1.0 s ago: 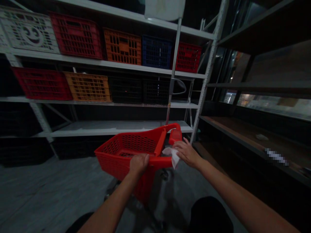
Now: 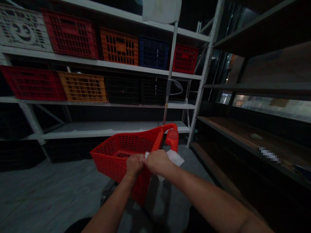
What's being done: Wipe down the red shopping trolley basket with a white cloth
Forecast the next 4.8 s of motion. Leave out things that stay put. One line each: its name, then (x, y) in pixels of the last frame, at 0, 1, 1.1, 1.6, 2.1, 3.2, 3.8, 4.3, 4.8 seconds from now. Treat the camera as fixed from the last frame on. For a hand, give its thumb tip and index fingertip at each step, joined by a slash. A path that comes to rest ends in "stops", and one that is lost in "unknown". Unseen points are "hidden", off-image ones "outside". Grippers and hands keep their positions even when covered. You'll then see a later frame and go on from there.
red shopping trolley: (135, 154) (135, 153) (136, 153) (137, 153) (137, 154) (138, 152) (144, 152) stops
white cloth: (171, 159) (143, 167) (141, 170) (153, 157) (173, 135) (149, 153) (161, 140) (166, 142) (168, 146)
left hand: (143, 156)/(143, 161) (130, 157)/(132, 162) (127, 158)/(130, 162) (125, 157)/(131, 157) (139, 160)/(138, 166) (134, 161)/(135, 166) (138, 158)/(138, 164) (145, 157)/(144, 164) (145, 155)/(144, 162)
right hand: (145, 162)/(151, 161) (137, 172)/(147, 165) (142, 174)/(148, 165) (154, 154)/(152, 154) (179, 137)/(176, 129) (142, 134)/(145, 136) (164, 134)/(163, 137) (167, 149)/(162, 141) (166, 148)/(172, 145)

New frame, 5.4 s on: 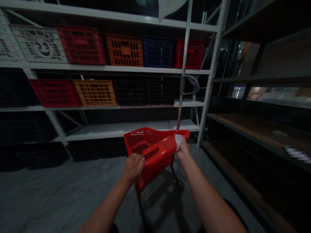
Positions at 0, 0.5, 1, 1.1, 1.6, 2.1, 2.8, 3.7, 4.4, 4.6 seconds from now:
red shopping trolley: (152, 151) (154, 154) (154, 156) (154, 156) (149, 159) (147, 160) (147, 160) (154, 157) (154, 154) (152, 154)
white cloth: (179, 142) (181, 142) (181, 140) (181, 140) (177, 152) (160, 163) (161, 173) (184, 155) (171, 151) (175, 157)
left hand: (143, 159)/(144, 165) (138, 160)/(138, 168) (135, 161)/(137, 166) (134, 161)/(136, 167) (119, 161)/(123, 165) (140, 155)/(134, 149) (121, 154)/(124, 147) (132, 151)/(133, 145) (138, 150)/(137, 144) (135, 150)/(134, 144)

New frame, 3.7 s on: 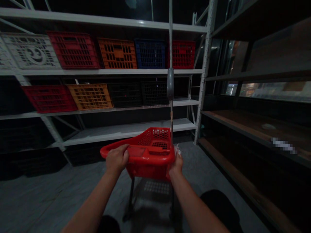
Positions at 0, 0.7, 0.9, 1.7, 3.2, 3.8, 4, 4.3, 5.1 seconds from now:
red shopping trolley: (149, 155) (149, 152) (147, 152) (146, 157) (143, 163) (155, 162) (159, 159) (164, 157) (160, 159)
white cloth: (177, 151) (164, 148) (168, 153) (163, 125) (134, 154) (131, 135) (137, 156) (155, 158) (140, 144)
left hand: (127, 150)/(128, 144) (133, 149)/(132, 143) (130, 149)/(129, 144) (123, 153)/(125, 146) (138, 168)/(134, 171) (137, 162)/(134, 167) (135, 162)/(133, 164) (133, 159)/(130, 164) (128, 165)/(121, 172)
right hand: (177, 148)/(172, 146) (170, 145)/(162, 140) (172, 153)/(166, 150) (171, 122)/(167, 119) (136, 137)/(138, 139) (129, 119)/(134, 121) (141, 145)/(143, 146) (147, 164)/(146, 152) (132, 150)/(131, 145)

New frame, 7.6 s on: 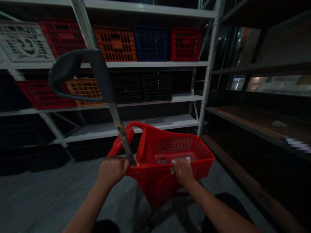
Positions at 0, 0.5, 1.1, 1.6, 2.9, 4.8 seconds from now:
red shopping trolley: (165, 162) (161, 160) (161, 157) (160, 155) (162, 156) (159, 157)
white cloth: (180, 162) (165, 163) (152, 160) (202, 151) (149, 156) hidden
left hand: (129, 159)/(122, 166) (123, 155)/(117, 162) (127, 153)/(121, 159) (125, 148)/(119, 154) (124, 146)/(122, 151) unknown
right hand: (172, 162)/(172, 164) (158, 163)/(160, 165) (143, 160)/(146, 161) (195, 150)/(195, 155) (140, 162)/(134, 157) (160, 148)/(162, 149)

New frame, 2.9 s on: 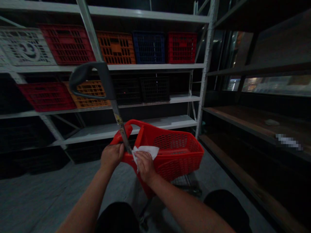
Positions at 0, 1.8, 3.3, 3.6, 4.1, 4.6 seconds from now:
white cloth: (147, 153) hidden (176, 160) (142, 161) (171, 160) (140, 162)
right hand: (139, 158)/(133, 155) (157, 145)/(159, 147) (174, 150)/(168, 150) (136, 156)/(137, 152) (166, 154)/(170, 158) (136, 156)/(141, 156)

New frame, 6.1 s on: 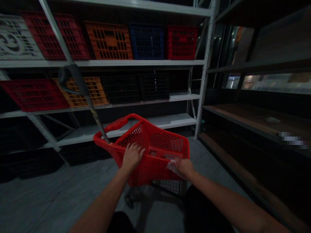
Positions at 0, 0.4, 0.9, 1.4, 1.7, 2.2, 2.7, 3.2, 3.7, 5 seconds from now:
red shopping trolley: (148, 152) (145, 153) (144, 154) (142, 153) (140, 154) (139, 154) (137, 157) (139, 157) (139, 155) (145, 161)
white cloth: (173, 166) (160, 166) (165, 178) (159, 182) (175, 178) (163, 183) (178, 161) (166, 196) (174, 164) (161, 157)
left hand: (144, 150)/(143, 151) (140, 152)/(137, 158) (136, 155)/(133, 160) (152, 158)/(147, 162) (148, 166)/(144, 171) (148, 165)/(144, 171) (148, 172)/(144, 176) (146, 174)/(143, 178) (145, 167)/(144, 170) (120, 180)/(118, 170)
right hand: (172, 162)/(176, 162) (154, 163)/(158, 164) (165, 173)/(169, 172) (160, 178)/(164, 177) (171, 174)/(174, 172) (162, 186)/(163, 186) (176, 161)/(178, 164) (163, 198)/(167, 193) (175, 162)/(175, 164) (161, 150)/(158, 151)

